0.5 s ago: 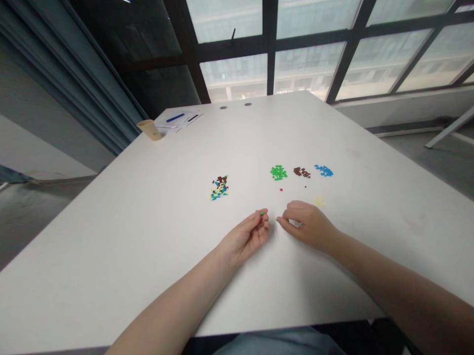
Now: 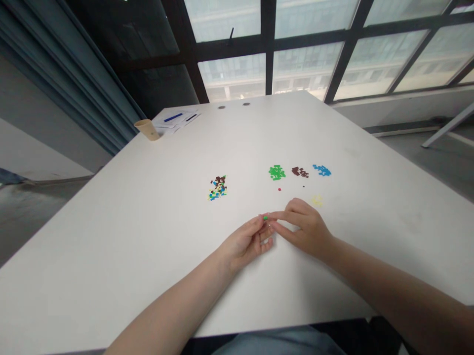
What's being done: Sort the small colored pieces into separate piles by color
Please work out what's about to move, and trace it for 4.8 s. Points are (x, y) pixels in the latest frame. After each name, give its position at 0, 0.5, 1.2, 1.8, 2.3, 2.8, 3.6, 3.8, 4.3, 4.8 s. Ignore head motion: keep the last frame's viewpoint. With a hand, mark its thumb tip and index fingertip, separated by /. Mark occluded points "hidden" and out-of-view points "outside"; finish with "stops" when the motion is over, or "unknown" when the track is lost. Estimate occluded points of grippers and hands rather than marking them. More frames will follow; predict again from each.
small green piece: (266, 219) (285, 183) hidden hidden hidden hidden hidden hidden hidden hidden
small green piece: hidden hidden hidden hidden hidden (258, 209) (266, 217) (266, 218) (267, 218) hidden
left hand: (263, 216)/(267, 218) (252, 203)/(256, 204) (229, 187)/(232, 190) (223, 197)/(227, 194) (226, 195)/(232, 193) (258, 212)/(259, 210) (264, 220)/(264, 216) (264, 222)/(264, 217) (265, 222)/(265, 217) (217, 196)/(218, 192)
right hand: (276, 222)/(269, 219) (286, 185)/(283, 185) (287, 176)/(286, 177) (277, 210)/(275, 212) (276, 211)/(273, 213) (279, 211)/(275, 213) (275, 220)/(271, 218) (274, 221)/(269, 221) (271, 222)/(269, 222) (290, 177)/(290, 180)

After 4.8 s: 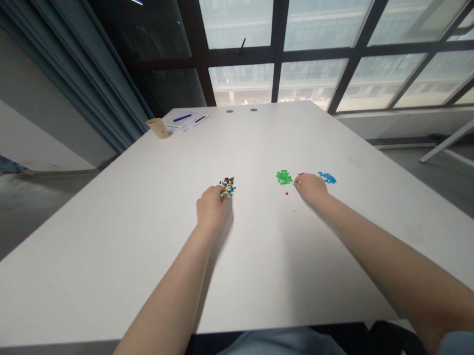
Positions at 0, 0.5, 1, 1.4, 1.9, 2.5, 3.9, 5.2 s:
small blue piece: hidden hidden hidden (276, 216) (276, 220) (276, 220) (337, 181) hidden
left hand: (226, 196)/(227, 192) (226, 197)/(231, 193) (238, 197)/(242, 196) (276, 219)/(275, 214) (277, 222)/(275, 220) (277, 222)/(274, 221) (277, 220)/(273, 220) (235, 199)/(239, 198)
right hand: (297, 182)/(296, 185) (293, 188)/(293, 192) (279, 213)/(279, 218) (281, 214)/(280, 219) (281, 216)/(280, 220) (281, 223)/(278, 219) (339, 182)/(337, 182) (283, 227)/(280, 231)

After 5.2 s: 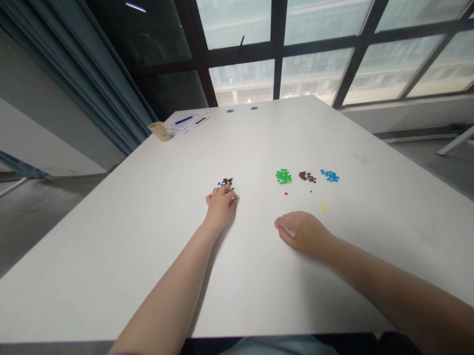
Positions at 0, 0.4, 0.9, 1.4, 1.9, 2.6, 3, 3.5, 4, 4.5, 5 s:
small pale yellow piece: hidden (261, 212) (269, 218) (271, 218) (282, 213) (331, 207) hidden hidden hidden hidden hidden
small blue piece: hidden hidden hidden hidden hidden hidden hidden hidden hidden (261, 207) (269, 217)
left hand: (233, 200)/(238, 199) (261, 211)/(261, 206) (271, 219)/(267, 216) (270, 219)/(267, 217) (273, 222)/(272, 215) (269, 215)/(270, 212) (209, 185)/(207, 180) (223, 197)/(225, 195) (224, 197)/(225, 197) (259, 211)/(259, 210) (270, 220)/(272, 217)
right hand: (281, 228)/(278, 233) (281, 228)/(279, 233) (282, 228)/(278, 231) (281, 223)/(277, 218) (286, 213)/(283, 214) (334, 207)/(335, 208) (309, 210)/(317, 218) (291, 248)/(301, 248) (289, 250)/(299, 248) stops

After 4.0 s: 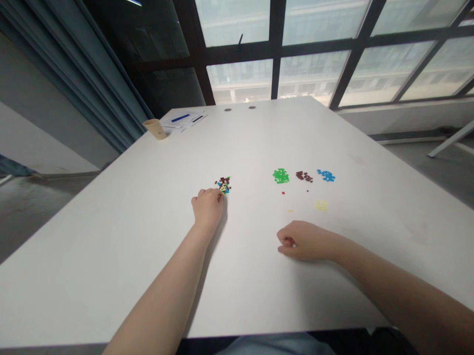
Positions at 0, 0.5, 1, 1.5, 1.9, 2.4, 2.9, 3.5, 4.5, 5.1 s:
small blue piece: hidden (258, 207) (266, 216) (267, 217) (268, 219) (271, 224) (270, 223) (318, 172) hidden hidden
left hand: (220, 196)/(222, 196) (256, 210)/(256, 209) (267, 219)/(269, 216) (268, 220)/(267, 216) (269, 222)/(267, 218) (272, 227)/(270, 224) (270, 224)/(270, 226) (267, 220)/(267, 211) (215, 188)/(219, 183) (219, 196)/(220, 196)
right hand: (285, 249)/(295, 247) (283, 249)/(294, 248) (283, 250)/(295, 248) (283, 250)/(295, 248) (277, 238)/(287, 241) (275, 226)/(274, 227) (275, 224)/(271, 225) (318, 176)/(318, 175) (305, 189)/(308, 194) (272, 251)/(272, 254)

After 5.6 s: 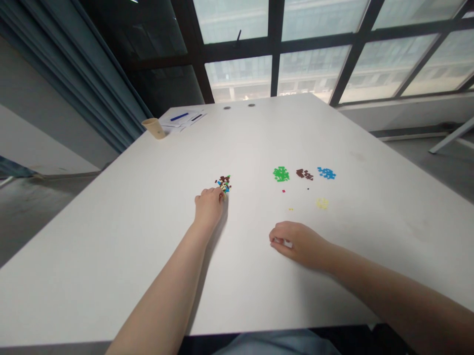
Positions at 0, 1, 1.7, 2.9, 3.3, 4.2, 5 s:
small pale yellow piece: hidden (258, 209) (266, 216) (288, 210) (328, 198) hidden hidden
left hand: (220, 197)/(223, 198) (255, 213)/(256, 201) (263, 220)/(265, 213) (270, 225)/(269, 212) (264, 217)/(264, 206) (214, 198)/(218, 194) (231, 193)/(235, 190)
right hand: (276, 244)/(274, 246) (277, 240)/(277, 244) (279, 238)/(279, 242) (290, 211)/(289, 211) (333, 196)/(335, 199) (292, 223)/(294, 231) (296, 217)/(297, 224)

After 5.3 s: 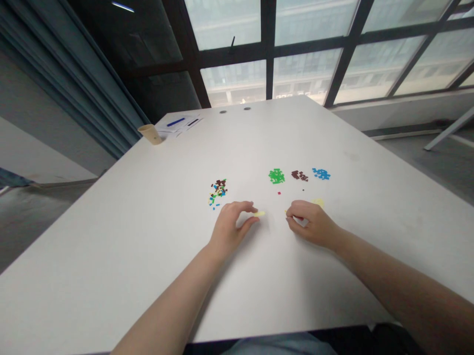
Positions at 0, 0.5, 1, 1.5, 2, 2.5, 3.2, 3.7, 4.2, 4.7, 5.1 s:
long pale yellow piece: (258, 214) (264, 220) (265, 223) (268, 225) (284, 210) (323, 199) hidden hidden hidden hidden hidden
small oblong blue piece: (218, 205) (218, 205) (218, 205) (218, 205) (218, 205) (218, 205) hidden hidden (265, 221) (266, 228) (267, 235)
left hand: (256, 219)/(255, 206) (261, 226)/(258, 216) (262, 228)/(247, 211) (265, 231)/(254, 214) (269, 232)/(262, 217) (261, 221)/(260, 207) (218, 206)/(219, 205) (228, 200)/(230, 199) (266, 222)/(267, 219) (264, 227)/(267, 225) (263, 235)/(268, 230)
right hand: (290, 218)/(292, 225) (290, 218)/(292, 226) (290, 218)/(291, 225) (283, 236)/(277, 224) (291, 213)/(288, 212) (328, 198)/(328, 200) (279, 245)/(297, 248) (281, 238)/(299, 244) stops

